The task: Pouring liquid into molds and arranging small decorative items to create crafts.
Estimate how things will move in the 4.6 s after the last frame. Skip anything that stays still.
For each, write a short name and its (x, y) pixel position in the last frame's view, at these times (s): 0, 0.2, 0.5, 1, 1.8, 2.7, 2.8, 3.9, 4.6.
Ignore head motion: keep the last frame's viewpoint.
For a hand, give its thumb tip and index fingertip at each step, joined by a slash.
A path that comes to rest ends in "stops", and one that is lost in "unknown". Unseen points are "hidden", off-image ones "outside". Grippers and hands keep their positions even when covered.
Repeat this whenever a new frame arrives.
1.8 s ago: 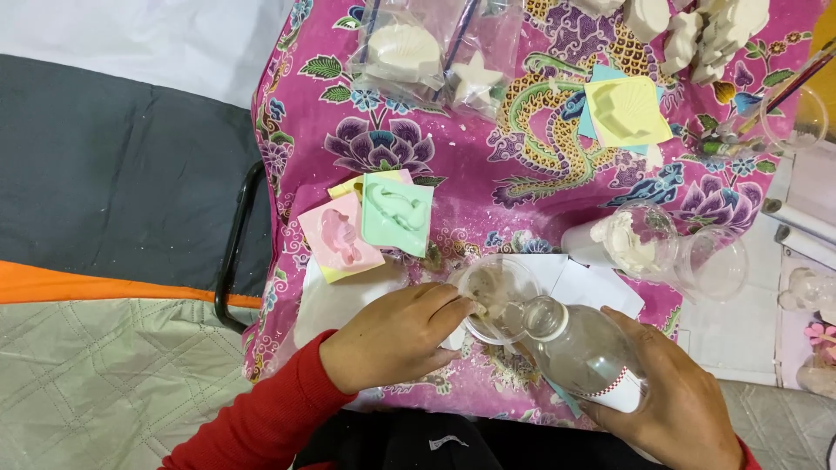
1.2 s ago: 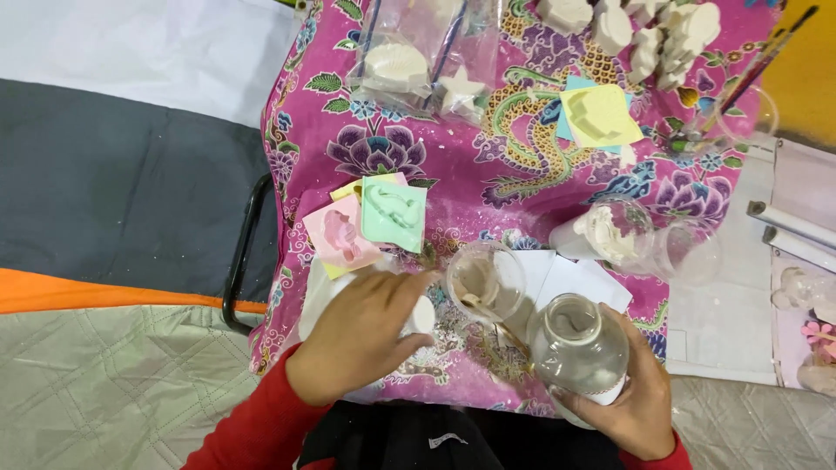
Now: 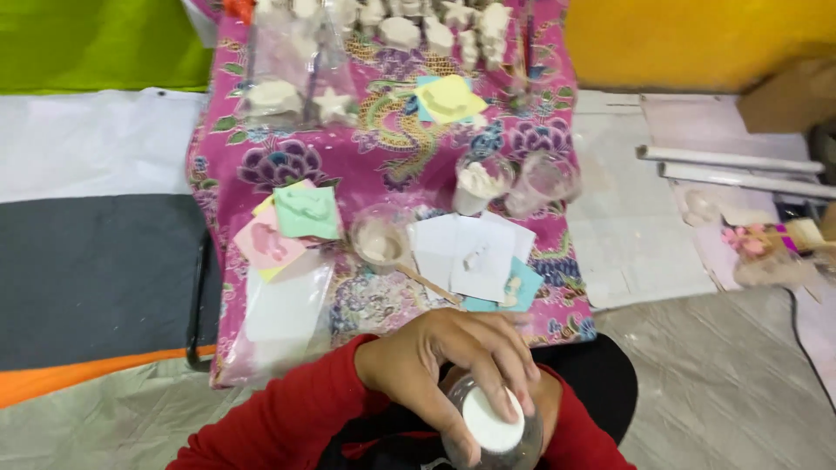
clear plastic water bottle: (494, 431) (535, 424) (644, 265) (605, 202) (607, 200) (570, 186) stops
white bottle cap: (494, 418) (577, 391) (733, 227) (655, 169) (664, 158) (624, 152) stops
clear plastic mixing cup with wet plaster: (381, 238) (381, 238) (381, 238) (385, 239) (387, 239) (398, 238) (396, 236) (410, 237) (399, 236)
left hand: (466, 467)/(507, 419) (515, 432)/(559, 364) (401, 306)/(323, 240) (414, 267)/(334, 200) (419, 267)/(329, 199) (404, 240)/(382, 206) (400, 237)/(374, 214) (415, 240)/(397, 219) (419, 240)/(388, 213)
right hand: (509, 469)/(471, 351) (560, 408)/(573, 296) (607, 278)/(692, 237) (576, 203)/(654, 192) (575, 204)/(657, 191) (399, 261)/(392, 247) (403, 249)/(388, 243) (402, 234)/(401, 241) (407, 228)/(401, 228)

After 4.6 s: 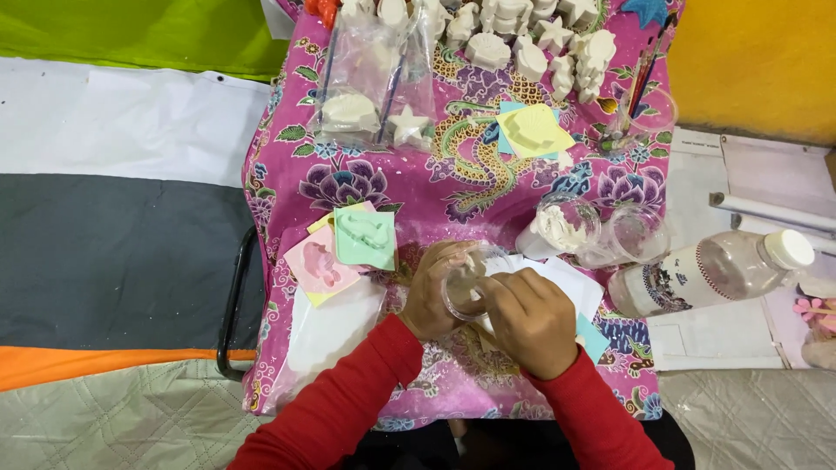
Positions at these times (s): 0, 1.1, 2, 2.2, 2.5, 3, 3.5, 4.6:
small clear plastic spoon: (472, 285) (468, 293) (488, 290) (469, 286) (469, 295) (481, 289) (476, 276) (483, 305)
right hand: (488, 285)/(481, 284) (478, 289)/(472, 295) (510, 284)/(496, 283) (482, 287)/(476, 294) (485, 298)/(475, 300) (494, 284)/(484, 284) (492, 282)/(481, 281) (514, 337)/(496, 327)

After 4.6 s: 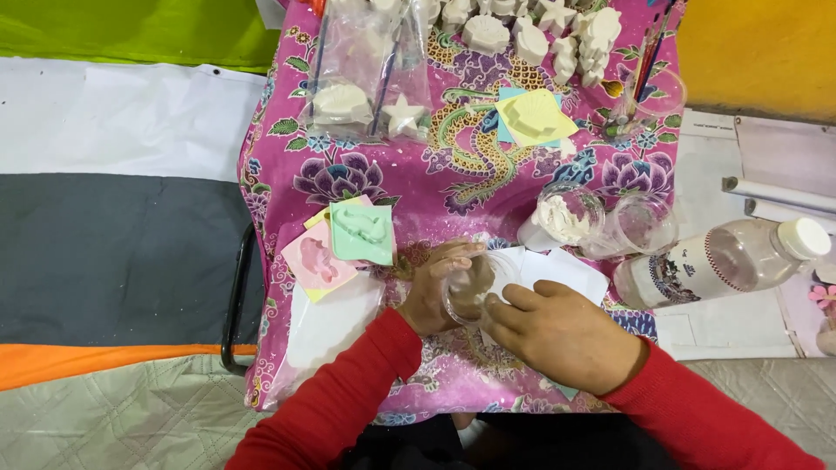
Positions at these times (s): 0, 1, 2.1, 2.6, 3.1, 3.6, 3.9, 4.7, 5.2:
clear plastic mixing cup with wet plaster: (475, 287) (475, 282) (474, 286) (469, 284) (475, 282) (471, 275) (469, 267) (468, 273) (467, 279)
small clear plastic spoon: (479, 300) (476, 287) (475, 292) (464, 295) (478, 289) (476, 280) (492, 258) (486, 270) (461, 288)
left hand: (493, 301)/(467, 263) (485, 285)/(469, 273) (486, 294)/(466, 271) (485, 297)/(459, 269) (488, 289)/(467, 275) (489, 290)/(460, 254) (489, 305)/(447, 215) (493, 298)/(461, 239) (473, 274)/(456, 247)
right hand: (512, 332)/(493, 323) (494, 283)/(483, 285) (484, 294)/(481, 297) (476, 299)/(478, 310) (499, 288)/(483, 288) (493, 287)/(495, 290) (473, 318)/(537, 217) (507, 304)/(496, 270) (464, 299)/(458, 287)

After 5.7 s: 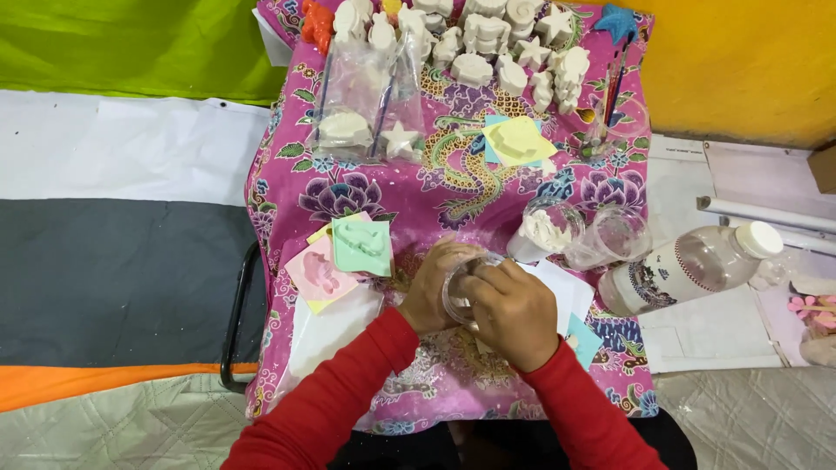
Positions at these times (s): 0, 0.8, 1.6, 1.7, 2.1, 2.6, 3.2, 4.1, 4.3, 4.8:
clear plastic water bottle: (683, 269) (683, 269) (683, 269) (683, 269) (683, 269) (683, 269) (683, 269) (683, 269) (683, 269) (699, 286)
white bottle cap: (759, 240) (759, 240) (759, 240) (759, 240) (759, 240) (759, 240) (759, 240) (759, 240) (755, 238) (772, 265)
clear plastic mixing cup with wet plaster: (470, 286) (457, 279) (461, 287) (462, 288) (465, 286) (460, 284) (460, 287) (449, 270) (455, 268) (454, 264)
small clear plastic spoon: (455, 281) (457, 265) (460, 293) (467, 286) (459, 277) (463, 277) (448, 277) (478, 268) stops
left hand: (491, 307)/(472, 257) (479, 300)/(457, 252) (479, 306)/(464, 258) (481, 308)/(465, 260) (478, 290)/(461, 255) (474, 288)/(454, 261) (464, 288)/(445, 266) (480, 295)/(440, 238) (481, 305)/(433, 238) (429, 347)/(358, 288)
right hand: (474, 284)/(466, 288) (466, 275)/(464, 283) (471, 299)/(471, 303) (473, 292)/(471, 295) (471, 291)/(467, 290) (476, 282)/(470, 287) (462, 290)/(450, 293) (656, 289)/(761, 306) (637, 270)/(751, 271) (657, 281)/(766, 280)

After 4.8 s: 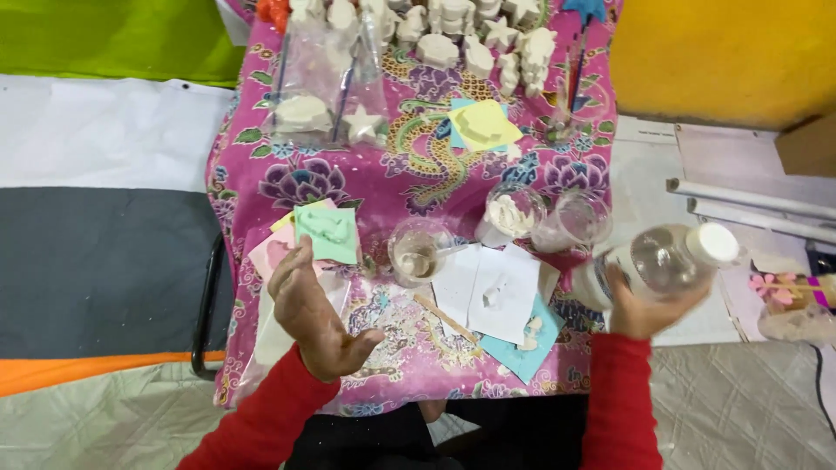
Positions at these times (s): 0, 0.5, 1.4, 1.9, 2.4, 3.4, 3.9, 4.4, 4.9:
clear plastic water bottle: (649, 265) (517, 380) (503, 322) (500, 317) (494, 301) stops
white bottle cap: (715, 244) (551, 353) (498, 307) (335, 234) (362, 284) (366, 277) stops
left hand: (376, 330)/(297, 274) (525, 367)/(590, 336) (531, 337)/(497, 267) (380, 252)/(341, 213) (387, 338)/(404, 262) (392, 340)/(400, 278) stops
right hand: (612, 261)/(711, 259) (594, 409)/(668, 330) (465, 346)/(543, 277) (483, 350)/(527, 269) (492, 348)/(517, 266) (501, 356)/(518, 267) (501, 351)/(517, 264) stops

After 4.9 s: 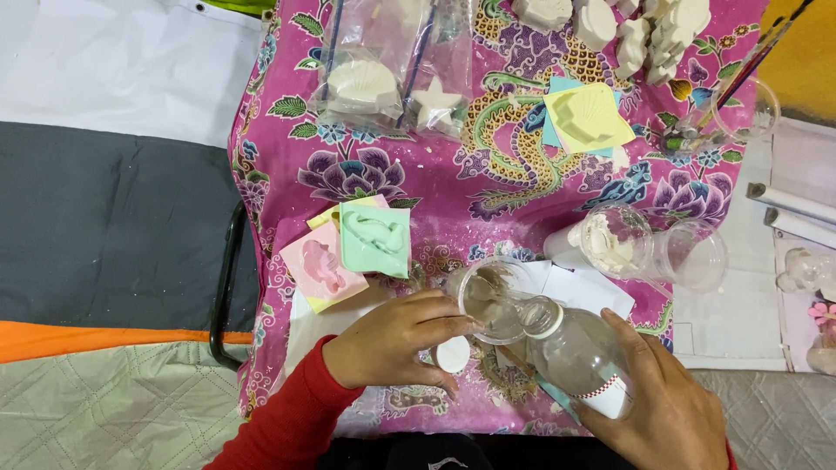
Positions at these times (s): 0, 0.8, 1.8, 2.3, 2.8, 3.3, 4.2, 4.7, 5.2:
clear plastic water bottle: (579, 358) (569, 396) outside outside (812, 373) (778, 334) (766, 318) stops
white bottle cap: (452, 354) (478, 380) outside outside outside outside outside stops
clear plastic mixing cup with wet plaster: (492, 299) (492, 299) (492, 299) (492, 299) (492, 299) (500, 287) (494, 288) (494, 299) (496, 333)
small clear plastic spoon: (525, 294) (525, 294) hidden hidden hidden hidden hidden hidden (525, 326)
left hand: (456, 396)/(476, 328) (488, 395)/(468, 319) outside outside (521, 375)/(453, 268) (531, 336)/(438, 227) (521, 328)/(442, 230) (525, 337)/(443, 241) (525, 349)/(480, 303)
right hand: (576, 410)/(610, 311) (544, 437)/(613, 355) outside/(600, 452) outside/(726, 453) (766, 345)/outside (734, 311)/outside (721, 297)/outside (741, 353)/outside (530, 355)/(559, 328)

